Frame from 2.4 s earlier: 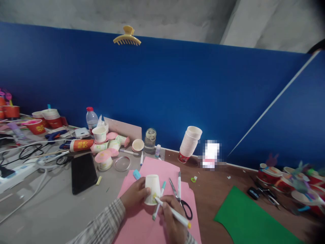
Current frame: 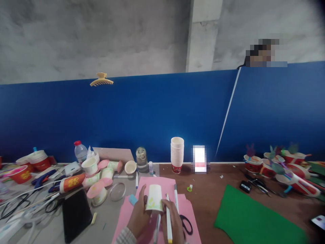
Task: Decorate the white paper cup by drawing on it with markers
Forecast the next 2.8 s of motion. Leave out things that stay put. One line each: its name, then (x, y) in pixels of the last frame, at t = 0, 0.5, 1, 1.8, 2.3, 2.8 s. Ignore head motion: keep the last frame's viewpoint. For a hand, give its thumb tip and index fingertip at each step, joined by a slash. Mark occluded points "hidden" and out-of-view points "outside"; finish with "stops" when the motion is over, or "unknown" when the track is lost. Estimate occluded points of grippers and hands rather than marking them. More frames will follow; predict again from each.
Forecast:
white paper cup with drawings: (154, 198) (152, 193) (154, 192) (154, 188) (153, 190) (152, 191)
yellow marker with white barrel: (169, 218) (164, 206) (166, 204) (165, 199) (167, 199) (173, 198)
left hand: (152, 209)/(146, 184) (152, 201)/(150, 184) (156, 209)/(156, 193) (159, 197)/(159, 192) unknown
right hand: (162, 211)/(162, 201) (160, 202)/(158, 189) (161, 199)/(160, 187) (160, 195)/(159, 184) (162, 197)/(162, 184) (171, 191)/(164, 185)

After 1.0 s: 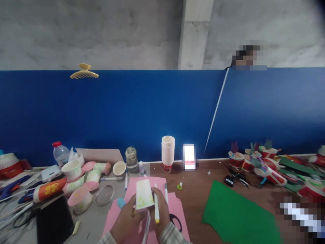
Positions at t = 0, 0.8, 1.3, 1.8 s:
yellow marker with white barrel: (156, 205) (155, 200) (157, 200) (163, 199)
left hand: (145, 212)/(146, 195) (149, 199)/(149, 194) unknown
right hand: (150, 201)/(150, 189) (150, 196)/(149, 186) (152, 198)/(152, 185) (161, 193)/(154, 187)

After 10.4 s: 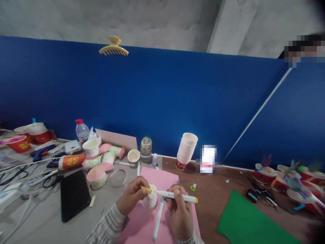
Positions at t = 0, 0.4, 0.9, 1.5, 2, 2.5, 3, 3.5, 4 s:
white paper cup with drawings: (150, 198) (150, 198) (150, 198) (151, 194) (151, 193) (150, 188) (150, 190) (148, 189) (150, 187)
yellow marker with white barrel: (178, 197) (170, 199) (175, 207) (170, 192) (167, 198) stops
yellow marker cap: (148, 190) (151, 193) (155, 198) (169, 179) (164, 183) stops
gray-capped marker: (180, 188) (180, 188) (180, 188) (180, 188) (181, 191) (179, 183) (171, 188) (177, 189) (173, 189)
left hand: (147, 190)/(147, 189) (152, 192)/(152, 193) (151, 200)/(158, 203) (150, 204)/(148, 171) (152, 201)/(148, 171) (150, 189)/(145, 170) (148, 187)/(146, 172) (141, 183)/(146, 171) (148, 190)/(148, 173)
right hand: (177, 188)/(171, 196) (170, 193)/(164, 197) (171, 201)/(160, 201) (171, 200)/(164, 184) (178, 190)/(177, 180) (178, 188)/(177, 177) (171, 187)/(169, 184) (177, 182)/(173, 192) (174, 186)/(169, 187)

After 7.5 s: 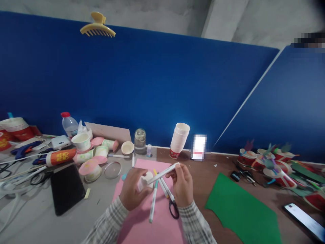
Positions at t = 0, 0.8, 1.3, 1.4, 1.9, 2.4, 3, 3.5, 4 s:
gray-capped marker: (168, 190) (168, 190) (163, 183) (163, 183) (164, 198) (163, 198) (163, 198) (162, 195) hidden
white marker with pale cap: (161, 174) (172, 181) (163, 193) (160, 195) (156, 195) stops
left hand: (150, 187)/(148, 172) (139, 179)/(145, 168) (137, 175)/(143, 169) (136, 174)/(142, 169) (127, 168)/(134, 167) (119, 158)/(122, 154) (124, 159)/(126, 156) (138, 181)/(139, 184) (136, 185)/(137, 179)
right hand: (178, 165)/(175, 167) (170, 168)/(169, 174) (160, 185)/(160, 175) (160, 184)/(160, 176) (161, 183)/(161, 176) (164, 179)/(163, 174) (164, 178)/(161, 177) (158, 186)/(159, 184) (158, 188)/(158, 183)

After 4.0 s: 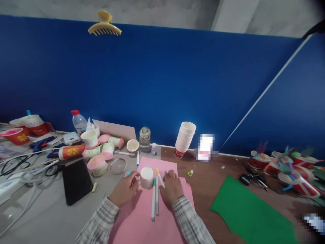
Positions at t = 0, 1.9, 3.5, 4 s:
white paper cup with drawings: (147, 178) (147, 178) (149, 171) (148, 171)
yellow marker with white barrel: (161, 180) (146, 198) (160, 173) (159, 179)
yellow marker cap: (157, 171) hidden hidden (142, 188)
left hand: (140, 181)/(141, 176) (91, 153)/(101, 152) (146, 173)/(152, 170) (144, 168)/(151, 169)
right hand: (162, 186)/(162, 181) (135, 199)/(124, 223) (155, 185)/(158, 163) (156, 179)/(153, 169)

